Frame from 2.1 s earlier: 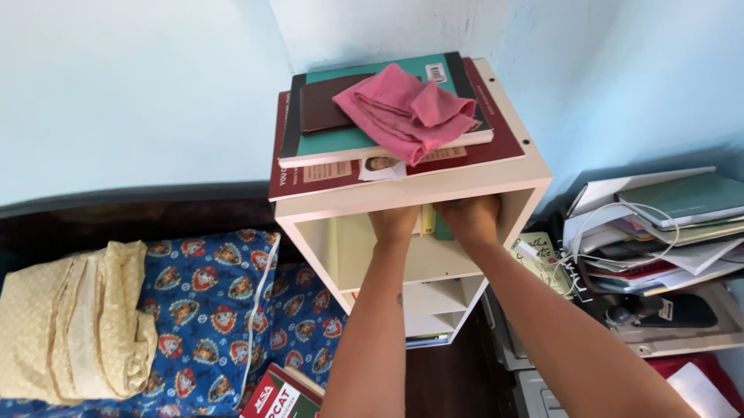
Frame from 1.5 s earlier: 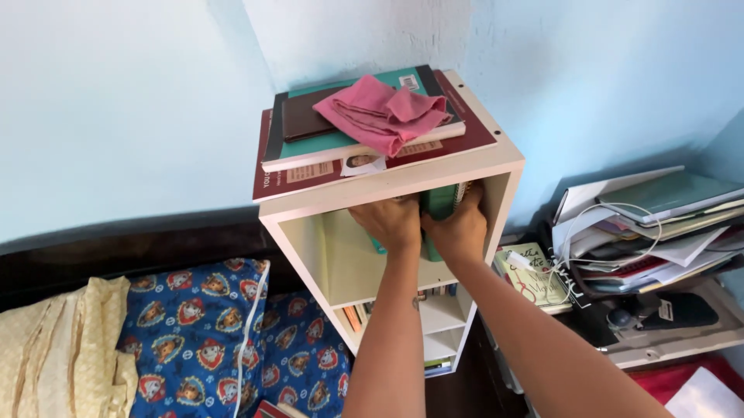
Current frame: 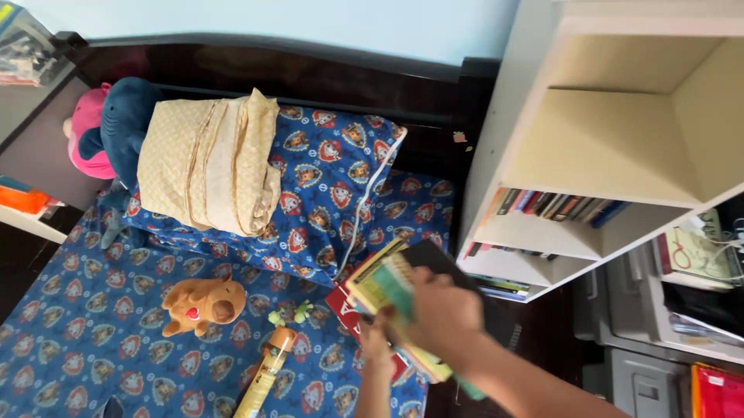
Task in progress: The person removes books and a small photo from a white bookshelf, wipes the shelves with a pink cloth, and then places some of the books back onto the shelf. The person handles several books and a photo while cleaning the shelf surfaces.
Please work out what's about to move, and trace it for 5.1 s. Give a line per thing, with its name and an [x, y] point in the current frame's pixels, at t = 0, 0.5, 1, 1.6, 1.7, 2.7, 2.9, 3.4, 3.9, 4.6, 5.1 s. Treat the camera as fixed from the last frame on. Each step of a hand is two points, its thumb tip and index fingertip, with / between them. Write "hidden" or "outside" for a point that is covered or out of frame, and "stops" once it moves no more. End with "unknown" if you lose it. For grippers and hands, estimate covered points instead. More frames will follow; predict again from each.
pink cloth: outside outside outside outside outside [599, 98] [541, 94] [602, 137] [639, 101] [633, 162] [553, 158]
black spiral notebook: [459, 296] [384, 297] [386, 272] stops
bunch of yellowed paperback books: [393, 304] [432, 338] [439, 321] [439, 321] [439, 321] [439, 321] [439, 321] [439, 321] [439, 321] [439, 321] hidden
left hand: [388, 309]/[382, 303] [362, 314]/[355, 300] [387, 208]/[362, 197] outside outside [552, 35]/[532, 11] [554, 38]/[537, 8] [552, 39]/[532, 11] [554, 41]/[536, 16] [547, 40]/[527, 32] [553, 57]/[534, 26]
right hand: [408, 327]/[429, 284] [351, 317]/[356, 294] [464, 263]/[462, 255] outside outside [562, 120]/[563, 96] [497, 122]/[506, 88] [570, 172]/[570, 142] [604, 118]/[616, 95] [600, 190]/[607, 161] [537, 189]/[532, 169]

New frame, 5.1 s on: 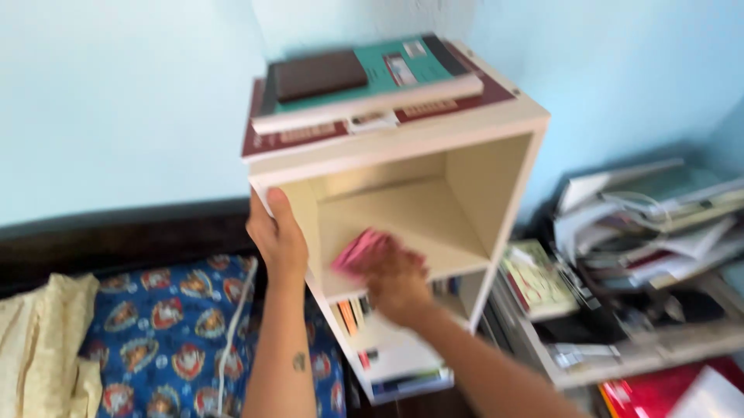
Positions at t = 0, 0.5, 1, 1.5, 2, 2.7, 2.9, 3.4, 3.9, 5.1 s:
pink cloth: [372, 253] [401, 195] [359, 140] [369, 139] [420, 151] [400, 201] [352, 197] [334, 232] [362, 302] [371, 237]
left hand: [278, 189]/[264, 164] [299, 172]/[263, 154] [312, 173]/[274, 149] [312, 174]/[274, 151] [310, 173]/[274, 152] [287, 184]/[273, 150] [289, 184]/[280, 150] [292, 201]/[285, 166] [312, 193]/[286, 172] [314, 199]/[290, 182]
right hand: [373, 286]/[364, 267] [360, 220]/[357, 198] [327, 143]/[314, 121] [373, 179]/[357, 159] [423, 159]/[426, 132] [386, 202]/[394, 187] [353, 172]/[346, 178] [317, 211]/[305, 197] [341, 265]/[334, 258] [337, 268]/[334, 227]

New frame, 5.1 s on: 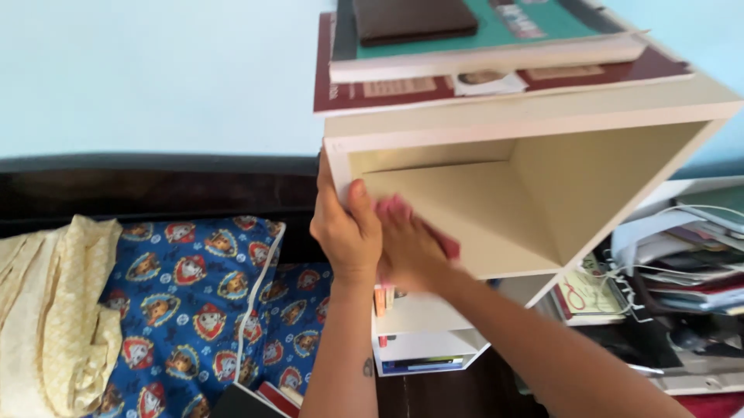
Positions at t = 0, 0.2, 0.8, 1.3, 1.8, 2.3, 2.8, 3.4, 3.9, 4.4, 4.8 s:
pink cloth: [413, 230] [422, 260] [499, 218] [488, 201] [394, 271] [477, 157] [563, 214] [410, 194] [414, 256] [485, 223] [485, 219]
left hand: [354, 179]/[324, 150] [351, 183]/[321, 153] [352, 186]/[323, 153] [351, 185]/[322, 152] [351, 197]/[322, 162] [346, 202]/[316, 175] [349, 202]/[318, 172] [353, 189]/[322, 159] [340, 190]/[312, 168] [389, 242]/[310, 211] [491, 314]/[417, 244]
right hand: [366, 262]/[368, 210] [411, 292]/[394, 257] [484, 224]/[487, 199] [472, 213]/[481, 186] [415, 246]/[396, 250] [476, 209]/[465, 164] [544, 236]/[564, 207] [378, 208]/[384, 183] [390, 278]/[383, 246] [467, 233]/[470, 209] [468, 227]/[480, 201]

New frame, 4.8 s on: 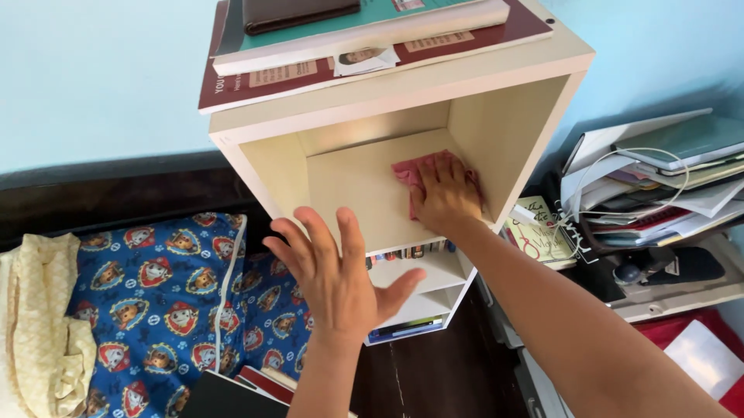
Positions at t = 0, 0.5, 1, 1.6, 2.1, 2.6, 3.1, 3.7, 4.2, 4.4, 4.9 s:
pink cloth: [430, 180] [429, 181] [379, 205] [419, 217] [415, 223] [394, 414] [448, 384] [527, 315] [617, 371] [602, 387] outside
black spiral notebook: [230, 399] [230, 399] [230, 399] outside outside outside outside [500, 406] [517, 380] [567, 412] [467, 359]
left hand: [416, 267]/[331, 211] [349, 208]/[269, 176] [233, 343]/[184, 343] outside outside [361, 387]/[408, 379] [398, 383]/[444, 385] [408, 373]/[433, 354] [466, 337]/[444, 329] [517, 358]/[476, 329] [422, 331]/[383, 326]
right hand: [414, 189]/[424, 162] [411, 195]/[421, 168] [374, 230]/[359, 217] [416, 218]/[408, 205] [412, 217]/[414, 219] outside/[373, 390] outside/[436, 380] [542, 348]/[514, 320] outside/[523, 392] [601, 393]/[571, 358] [574, 338]/[532, 334]

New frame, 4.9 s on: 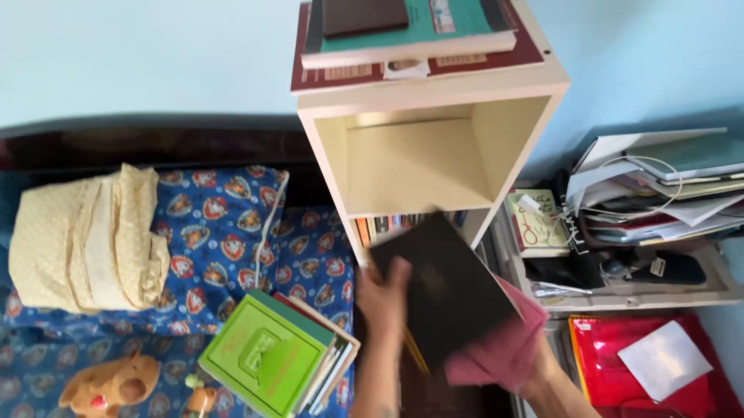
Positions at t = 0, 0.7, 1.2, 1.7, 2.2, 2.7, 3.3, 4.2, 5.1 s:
pink cloth: [506, 346] [503, 253] [435, 157] [353, 213] [365, 190] [470, 238] [491, 231] [469, 212] [409, 220]
black spiral notebook: [442, 290] [419, 261] [364, 310] [332, 284] [326, 295] [421, 179] [491, 132] [494, 114] [493, 132]
left hand: [408, 263]/[381, 259] [412, 271]/[388, 243] [361, 317]/[346, 297] [333, 297]/[316, 277] [325, 315]/[296, 293] [424, 218]/[412, 177] [478, 163]/[477, 124] [483, 146]/[474, 98] [346, 254]/[325, 246]
right hand: [525, 283]/[497, 280] [503, 240]/[504, 246] [416, 174]/[434, 142] [377, 230]/[361, 215] [362, 209]/[348, 194] [480, 239]/[478, 233] [482, 229]/[487, 218] [459, 216]/[483, 200] [406, 229]/[424, 209]

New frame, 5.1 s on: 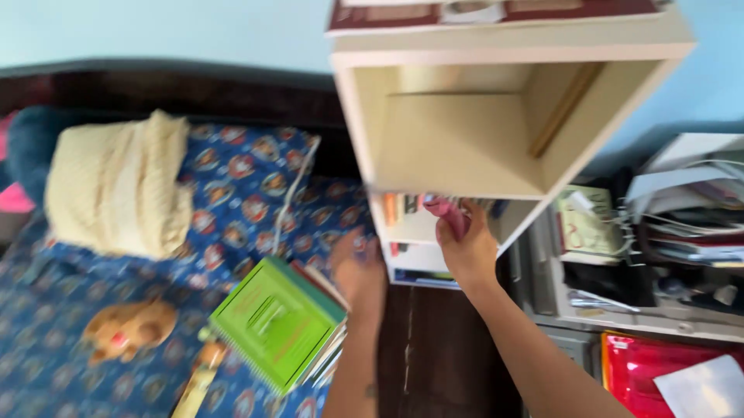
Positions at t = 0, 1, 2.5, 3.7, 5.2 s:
pink cloth: [448, 214] [401, 269] [552, 315] [559, 270] [571, 180]
lime green spiral notebook: [273, 323] [433, 365] [456, 159] [536, 109] [553, 105]
left hand: [372, 243]/[350, 231] [396, 328]/[398, 302] [446, 189]/[433, 164] [541, 135]/[539, 74] [554, 132]/[554, 66]
right hand: [442, 223]/[466, 203] [390, 277]/[383, 244] [563, 290]/[546, 300] [577, 252]/[556, 260] [565, 231]/[598, 166]

